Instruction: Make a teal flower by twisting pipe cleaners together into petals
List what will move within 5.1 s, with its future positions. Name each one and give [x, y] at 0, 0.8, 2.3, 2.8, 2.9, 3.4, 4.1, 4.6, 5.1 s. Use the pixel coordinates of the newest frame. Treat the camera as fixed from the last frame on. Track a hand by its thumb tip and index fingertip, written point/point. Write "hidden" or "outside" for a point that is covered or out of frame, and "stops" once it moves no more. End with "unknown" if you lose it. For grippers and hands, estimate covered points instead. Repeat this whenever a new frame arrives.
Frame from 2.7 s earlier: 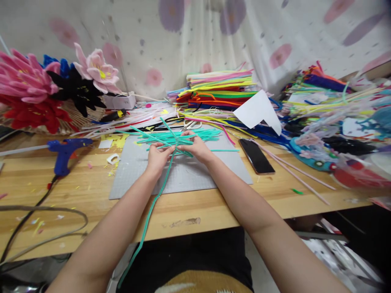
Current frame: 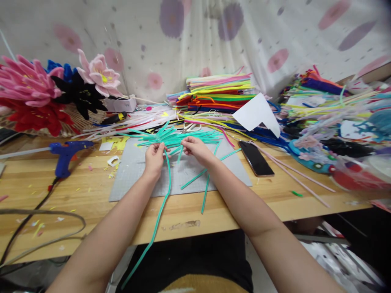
short teal pipe cleaner: [181, 151] [173, 150] [172, 154] stops
right hand: [180, 142]/[183, 145] [181, 144]/[183, 144] [181, 152]/[179, 154] [179, 151]/[178, 147] [178, 151]/[178, 149] [179, 152]/[177, 154] [180, 150]/[179, 152] [180, 150]/[179, 151] [175, 150]/[178, 153]

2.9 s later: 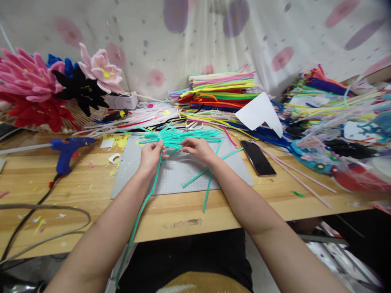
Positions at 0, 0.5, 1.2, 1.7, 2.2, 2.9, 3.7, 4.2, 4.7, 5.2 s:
teal pipe cleaner petal with long stem: [163, 146] [164, 147] [164, 147] [164, 147] [164, 147] [164, 148] [165, 148] [166, 147] [153, 144] [149, 141]
left hand: [166, 139]/[164, 146] [166, 140]/[165, 146] [166, 141]/[166, 147] [164, 142]/[165, 148] [165, 140]/[164, 146] [169, 139]/[165, 149] [169, 143]/[162, 142] [170, 144]/[163, 143] [159, 139]/[151, 140] [155, 137]/[148, 138]
right hand: [180, 149]/[179, 147] [180, 150]/[179, 152] [182, 148]/[180, 151] [182, 148]/[181, 150] [177, 148]/[180, 152] [174, 151]/[177, 152] [174, 150]/[177, 151] [175, 148]/[177, 150] [221, 161]/[211, 159] [198, 132]/[194, 125]

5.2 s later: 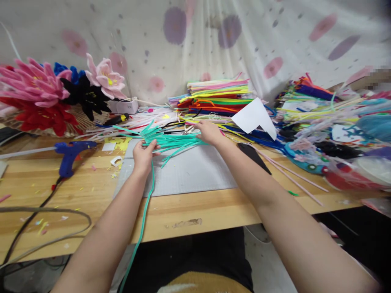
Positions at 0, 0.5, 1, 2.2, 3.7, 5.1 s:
teal pipe cleaner petal with long stem: [151, 144] [166, 148] [171, 151] [173, 151] stops
left hand: [157, 140]/[150, 141] [176, 149]/[167, 150] [177, 153]/[171, 156] [180, 153]/[174, 155] [174, 151]/[173, 149] [177, 154]/[175, 154]
right hand: [197, 135]/[193, 129] [175, 155]/[176, 146] [176, 155]/[178, 150] [175, 157]/[177, 156] [174, 149]/[180, 152] [179, 154]/[182, 155]

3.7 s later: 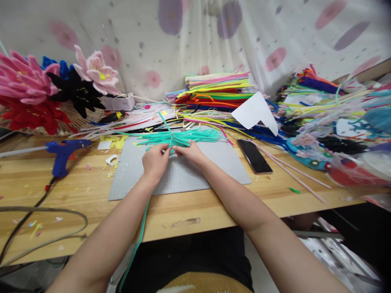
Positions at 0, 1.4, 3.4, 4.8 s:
left hand: [171, 148]/[170, 147] [174, 152]/[172, 152] [174, 152]/[168, 156] [171, 150]/[171, 150]
right hand: [171, 146]/[177, 150] [176, 152]/[179, 153] [177, 146]/[178, 140] [172, 152]/[173, 150]

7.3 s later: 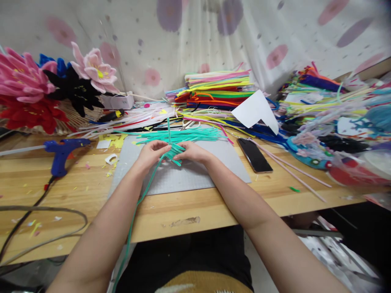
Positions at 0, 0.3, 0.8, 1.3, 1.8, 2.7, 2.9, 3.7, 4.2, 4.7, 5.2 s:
teal pipe cleaner petal with long stem: [169, 150] [167, 151] [166, 149] [156, 147] [150, 145] [157, 142] [163, 142] [168, 144] [171, 146] stops
short teal pipe cleaner: hidden hidden hidden [181, 144] [182, 145] [173, 149] [170, 147] [170, 147] hidden hidden hidden
left hand: [174, 148]/[168, 148] [169, 146]/[164, 147] [169, 145]/[164, 145] [160, 143]/[157, 146] [149, 138]/[149, 140] [158, 143]/[155, 140] [163, 144]/[160, 141] [170, 146]/[168, 149] [177, 149]/[174, 151] [178, 150]/[173, 150] [169, 148]/[171, 148]
right hand: [172, 159]/[174, 156] [169, 150]/[174, 152] [170, 148]/[172, 151] [182, 138]/[181, 139] [186, 142]/[182, 142] [171, 148]/[173, 148] [173, 147]/[172, 148] [175, 141]/[180, 132] [173, 148]/[173, 142] [173, 147]/[175, 144] [173, 147]/[174, 140]

